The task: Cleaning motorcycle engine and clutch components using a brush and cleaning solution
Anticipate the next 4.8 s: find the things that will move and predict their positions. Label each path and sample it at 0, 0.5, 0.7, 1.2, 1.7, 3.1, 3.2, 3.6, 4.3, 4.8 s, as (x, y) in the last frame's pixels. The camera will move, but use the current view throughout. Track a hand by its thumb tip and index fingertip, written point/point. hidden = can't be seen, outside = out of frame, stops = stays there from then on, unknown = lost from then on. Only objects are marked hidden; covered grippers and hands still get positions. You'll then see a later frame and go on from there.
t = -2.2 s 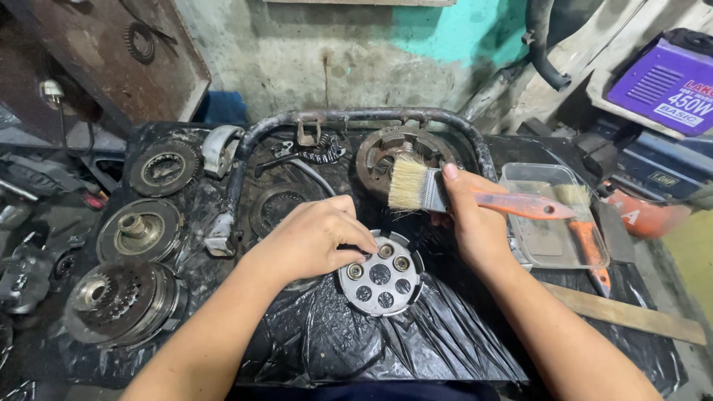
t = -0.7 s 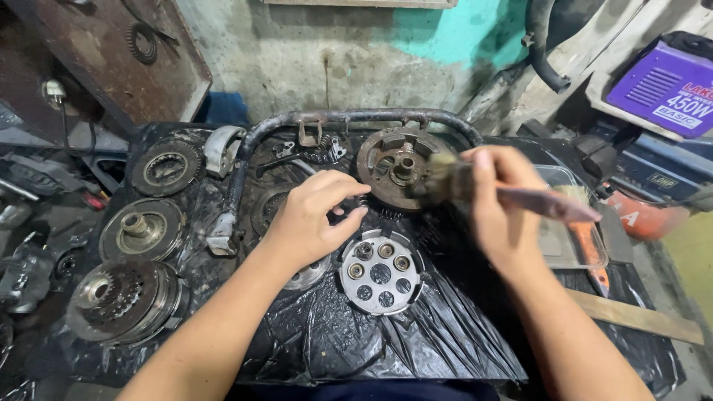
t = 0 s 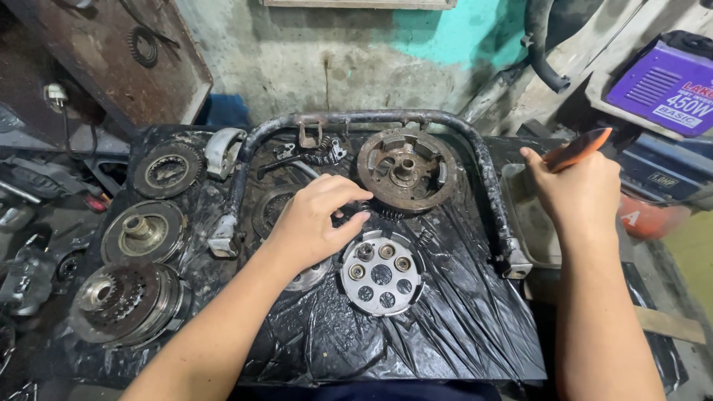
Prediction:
orange-handled paintbrush: (570, 154) (597, 148) (612, 156) (612, 124) (658, 138) (450, 195) (450, 193) (457, 196) (456, 216) (452, 217)
left hand: (366, 214)/(370, 199) (366, 215)/(369, 200) (366, 216)/(368, 201) (366, 216)/(370, 202) (366, 216)/(370, 203) (366, 214)/(355, 151) (365, 210)/(348, 143) (368, 209)/(332, 131) (357, 201)/(339, 135) (355, 206)/(341, 137)
right hand: (525, 153)/(544, 174) (562, 127)/(563, 156) (602, 117)/(578, 123) (578, 114)/(556, 132) (644, 121)/(620, 147) (408, 203)/(412, 180) (408, 199)/(416, 179) (411, 200)/(412, 194) (399, 227)/(401, 224) (395, 231)/(401, 238)

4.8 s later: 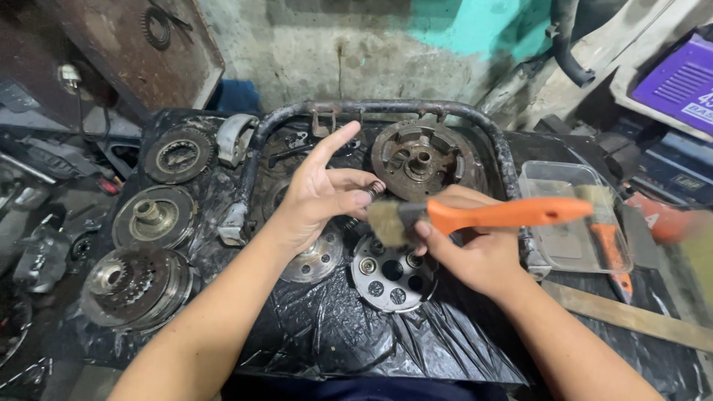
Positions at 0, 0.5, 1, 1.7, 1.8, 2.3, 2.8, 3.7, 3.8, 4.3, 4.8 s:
orange-handled paintbrush: (470, 216) (470, 215) (467, 222) (461, 229) (460, 229) (470, 229) (473, 224) (480, 216) (487, 211) stops
small metal coil spring: (375, 189) (376, 199) (376, 206) (380, 187) (379, 184) (379, 197) (380, 193) (381, 198) (385, 197) (385, 193) (381, 184)
left hand: (368, 200)/(356, 127) (374, 215)/(368, 133) (377, 222)/(372, 139) (369, 186)/(387, 176) (371, 184)/(382, 171) (382, 211)/(381, 155) (374, 201)/(375, 146) (377, 211)/(373, 149) (381, 210)/(378, 147) (383, 204)/(377, 144) (381, 193)/(357, 135)
right hand: (409, 228)/(415, 236) (416, 228)/(421, 232) (414, 220)/(412, 212) (407, 223)/(405, 212) (412, 219)/(412, 212) (420, 217)/(425, 214) (436, 208)/(438, 191) (433, 204)/(440, 215) (441, 192)/(447, 203) (444, 193)/(445, 196) (442, 190)/(445, 196)

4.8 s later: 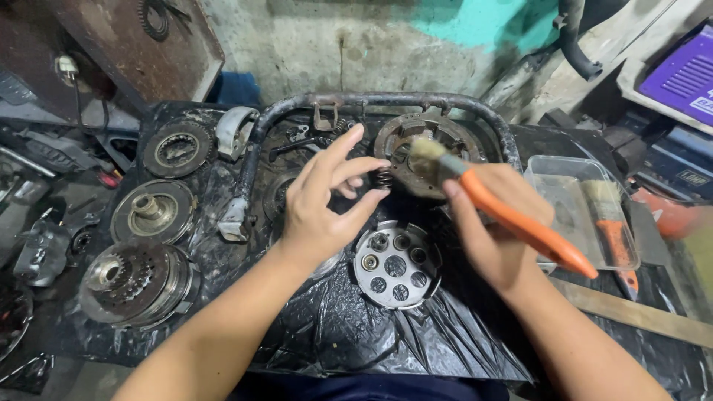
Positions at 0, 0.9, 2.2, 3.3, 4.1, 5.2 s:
orange-handled paintbrush: (492, 205) (478, 210) (478, 183) (488, 185) (468, 216) (481, 212)
small metal coil spring: (383, 178) (370, 200) (390, 189) (387, 182) (382, 175) hidden
left hand: (384, 187)/(358, 127) (374, 192)/(372, 146) (389, 195)/(352, 125) (387, 199)/(355, 125) (377, 192)/(355, 123) (383, 182)/(376, 127)
right hand: (446, 184)/(449, 190) (427, 205)/(432, 229) (456, 173)/(449, 198) (450, 179)/(451, 208) (422, 215)/(428, 239) (433, 199)/(432, 202)

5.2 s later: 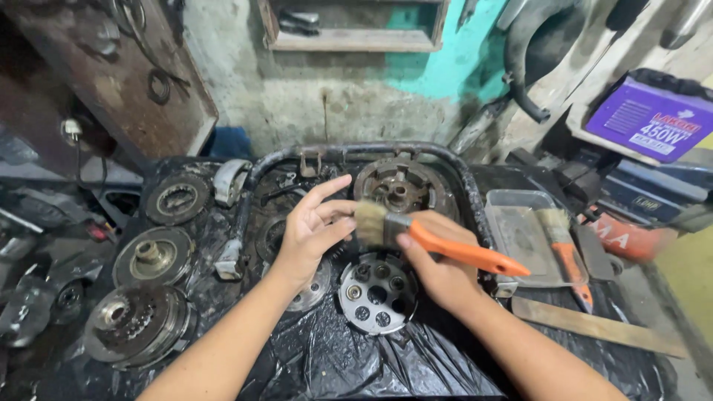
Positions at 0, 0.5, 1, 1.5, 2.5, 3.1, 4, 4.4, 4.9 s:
orange-handled paintbrush: (439, 242) (436, 240) (436, 237) (434, 239) (443, 228) (446, 226) (448, 217) (468, 208) (469, 212)
small metal coil spring: hidden hidden hidden hidden (363, 222) (366, 225) (363, 228) (377, 259) hidden
left hand: (357, 222)/(349, 178) (358, 224)/(352, 183) (358, 228)/(349, 185) (358, 227)/(349, 184) (361, 231)/(354, 189) (367, 239)/(352, 188) (365, 237)/(368, 201) (380, 260)/(383, 252) (379, 263)/(377, 273)
right hand: (399, 233)/(399, 236) (400, 234)/(404, 245) (402, 232)/(408, 252) (397, 232)/(406, 260) (407, 216)/(410, 226) (411, 221)/(412, 235) (416, 210)/(415, 217) (438, 193)/(438, 209) (438, 199)/(437, 215)

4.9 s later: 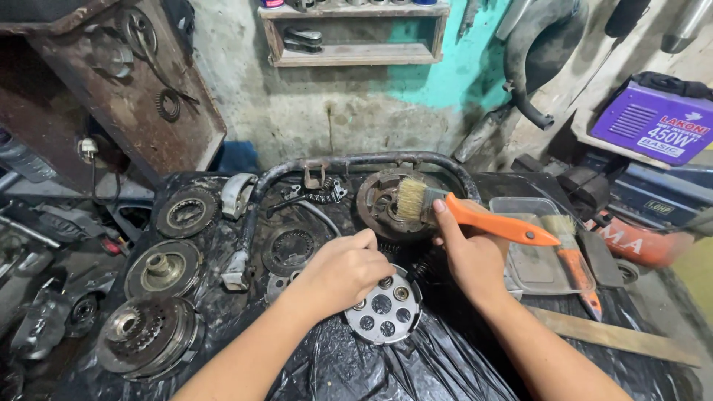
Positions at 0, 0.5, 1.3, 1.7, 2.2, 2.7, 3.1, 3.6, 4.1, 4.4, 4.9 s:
orange-handled paintbrush: (472, 217) (470, 219) (476, 217) (476, 218) (476, 218) (498, 210) (475, 215) (430, 247) (408, 267) (412, 269) (410, 238)
small metal coil spring: hidden hidden hidden hidden hidden (345, 259) (344, 262) (349, 234) (345, 222) (352, 236) (348, 210)
left hand: (382, 269)/(381, 278) (389, 269)/(381, 279) (396, 283)/(390, 272) (391, 283)/(390, 280) (389, 287)/(392, 282) (350, 245)/(348, 227) (345, 275)/(347, 255) (354, 242)/(357, 228) (350, 234)/(351, 215) (359, 239)/(358, 228) (358, 186)/(372, 170)
right hand: (440, 205)/(440, 220) (437, 205)/(436, 221) (443, 202)/(447, 223) (441, 203)/(444, 223) (441, 204)/(445, 223) (469, 189)/(467, 199) (442, 201)/(444, 206) (406, 239)/(404, 214) (383, 255)/(380, 234) (382, 258)/(379, 233) (384, 225)/(390, 190)

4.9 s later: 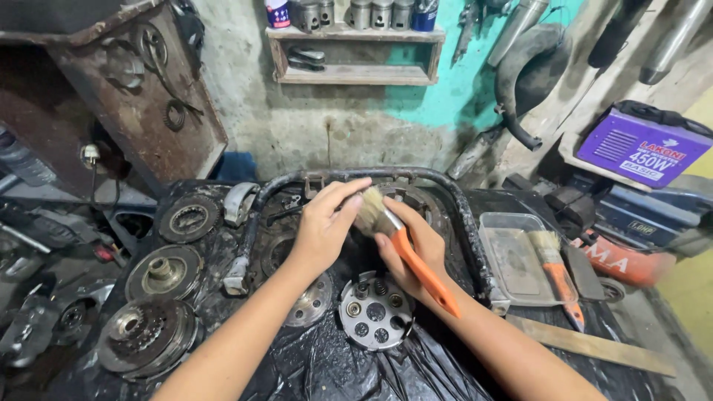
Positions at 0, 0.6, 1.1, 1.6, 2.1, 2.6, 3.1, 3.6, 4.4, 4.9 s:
orange-handled paintbrush: (405, 247) (405, 201) (406, 209) stops
small metal coil spring: (347, 221) (343, 199) (348, 211) (351, 204) (352, 203) (353, 206) (354, 209) (355, 212) hidden hidden
left hand: (358, 197)/(371, 183) (340, 190)/(350, 184) (349, 205)/(359, 197) (356, 211)/(362, 198) (358, 210)/(360, 190) (353, 207)/(360, 196) (352, 209)/(355, 193) (352, 209)/(347, 185) (358, 215)/(357, 196) (356, 210)/(359, 202)
right hand: (382, 235)/(388, 202) (378, 193)/(386, 164) (381, 199)/(375, 186) (382, 196)/(378, 184) (388, 194)/(386, 183) (377, 205)/(375, 200) (382, 200)/(375, 195) (383, 206)/(374, 208) (385, 199)/(377, 196) (386, 196)/(376, 196)

